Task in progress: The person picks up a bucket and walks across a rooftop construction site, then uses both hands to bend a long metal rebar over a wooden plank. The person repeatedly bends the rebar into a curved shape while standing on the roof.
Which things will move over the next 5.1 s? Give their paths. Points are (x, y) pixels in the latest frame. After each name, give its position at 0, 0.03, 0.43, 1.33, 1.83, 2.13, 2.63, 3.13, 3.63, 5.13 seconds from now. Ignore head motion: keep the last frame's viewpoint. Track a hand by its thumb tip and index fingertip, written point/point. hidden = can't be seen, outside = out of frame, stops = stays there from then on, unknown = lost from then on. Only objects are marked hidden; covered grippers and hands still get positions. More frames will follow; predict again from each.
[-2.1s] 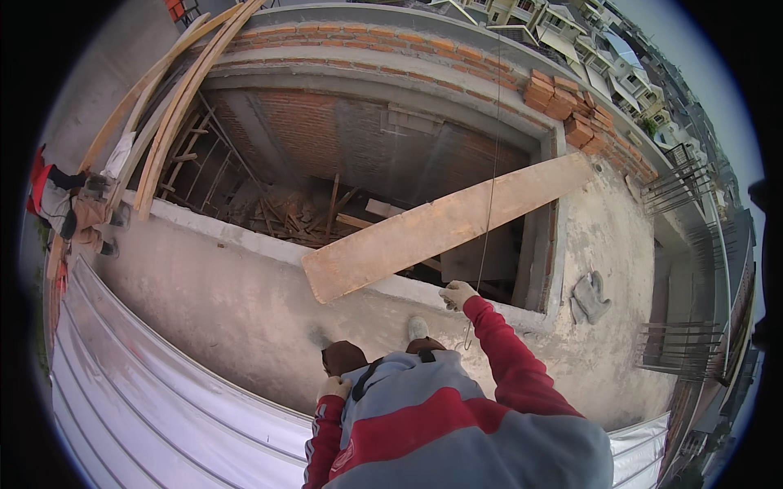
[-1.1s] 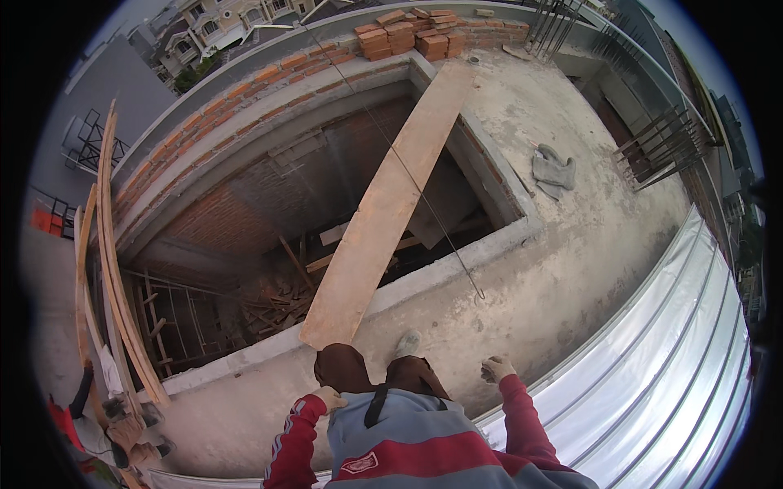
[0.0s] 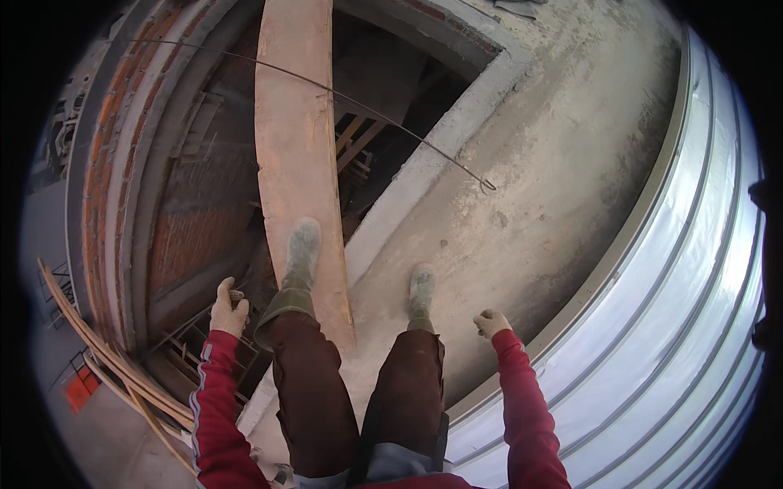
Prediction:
left hand: (244, 310)/(237, 291) (241, 298)/(231, 277) (258, 216)/(243, 201) (280, 196)/(276, 183) (283, 195)/(279, 184) (284, 195)/(278, 185) (256, 176)/(255, 179) (256, 195)/(254, 205) (254, 190)/(257, 191) (257, 197)/(264, 203)
right hand: (479, 320)/(481, 324) (469, 309)/(471, 313) (361, 221)/(367, 226) (394, 175)/(396, 190) (422, 124)/(431, 139) (373, 103)/(387, 110) (348, 121)/(360, 128) (337, 114)/(351, 120) (329, 112)/(343, 116) (424, 113)/(435, 115)

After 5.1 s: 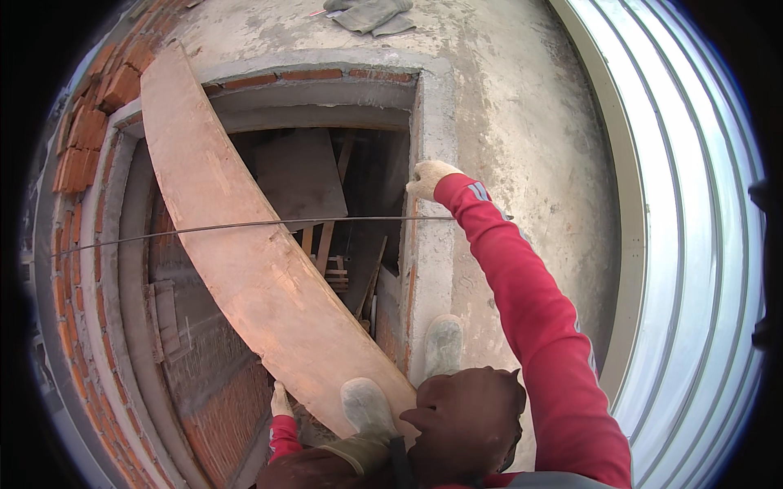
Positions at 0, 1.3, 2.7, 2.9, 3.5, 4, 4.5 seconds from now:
long thin metal rebar with hooked end: (251, 224) (218, 261) (283, 348) (288, 352) (282, 350) (282, 347) (285, 335)
left hand: (276, 381)/(286, 381) (151, 267)/(159, 266) (167, 281)/(184, 265) (174, 278)/(190, 268) (199, 266)/(211, 269) (201, 266)/(214, 268) (205, 262)/(218, 262)
right hand: (409, 186)/(418, 181) (343, 319)/(375, 312) (395, 389)/(389, 363) (397, 400)/(389, 366) (391, 399)/(389, 368) (387, 394)/(390, 369) (383, 383)/(388, 356)

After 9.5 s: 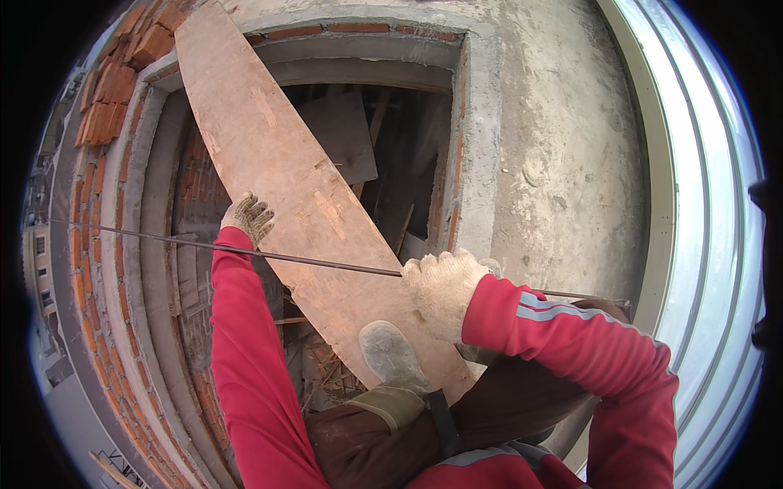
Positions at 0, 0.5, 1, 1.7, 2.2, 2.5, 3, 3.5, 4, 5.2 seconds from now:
long thin metal rebar with hooked end: (318, 262) (318, 267) (304, 267) (298, 258) stops
right hand: (424, 311)/(425, 277) (423, 315)/(421, 278) (383, 292)/(395, 277) (384, 270)/(398, 269) (382, 270)/(396, 270) (380, 272)/(394, 269) (378, 276)/(392, 272) (380, 277)/(393, 275) (381, 272)/(396, 269) (376, 275)/(390, 270)

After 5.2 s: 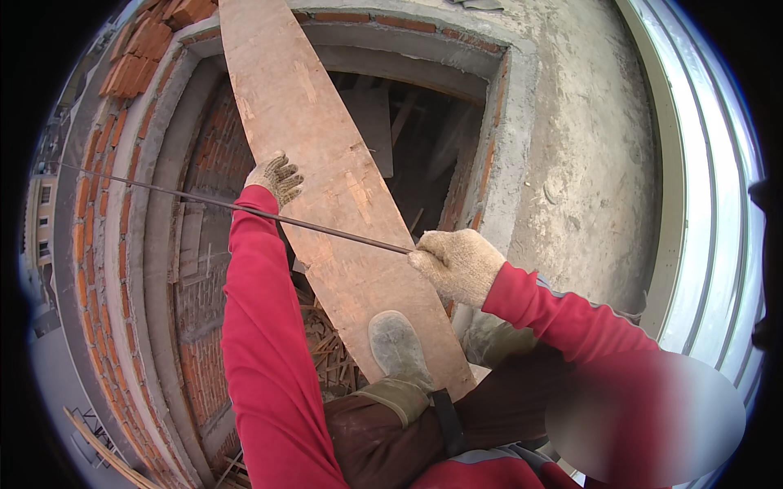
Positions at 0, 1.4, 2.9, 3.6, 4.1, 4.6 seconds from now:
long thin metal rebar with hooked end: (333, 232) (333, 232) (416, 247) (331, 234) (334, 243) (330, 244)
left hand: (278, 150)/(286, 157) (280, 157)/(287, 164) (289, 156)/(302, 146) (289, 157)/(298, 151) (278, 169)/(286, 175) (271, 172)/(279, 176)
right hand: (413, 257)/(424, 256) (420, 272)/(430, 257) outside/(350, 452) (394, 263)/(418, 272) (412, 306)/(412, 270) (413, 306)/(413, 268)

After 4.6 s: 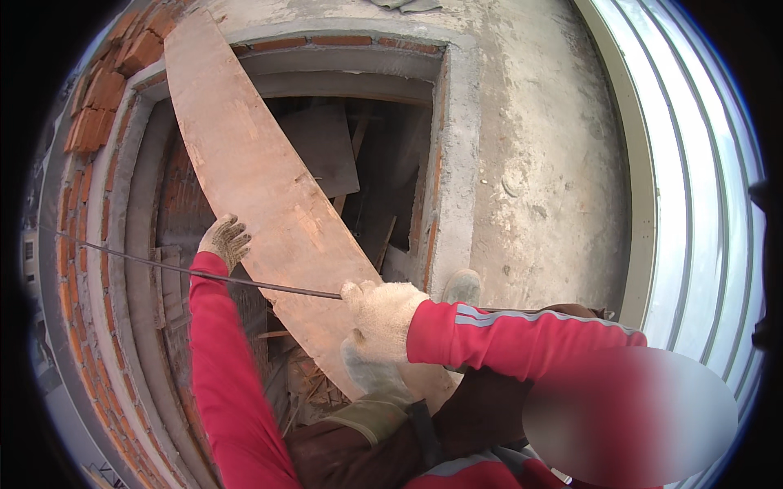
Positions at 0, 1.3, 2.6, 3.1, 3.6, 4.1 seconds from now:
long thin metal rebar with hooked end: (275, 287) (266, 256) (221, 242) (206, 247) (201, 253) (232, 255)
left hand: (225, 216)/(234, 219) (144, 238)/(150, 227) (158, 220)/(188, 214) (158, 240)/(171, 227) (154, 244)/(168, 232) (154, 246)/(167, 233)
right hand: (364, 333)/(361, 295) (373, 277)/(384, 283) (321, 263)/(336, 269) (330, 269)/(339, 277) (331, 272)/(341, 279) (338, 279)/(355, 282)

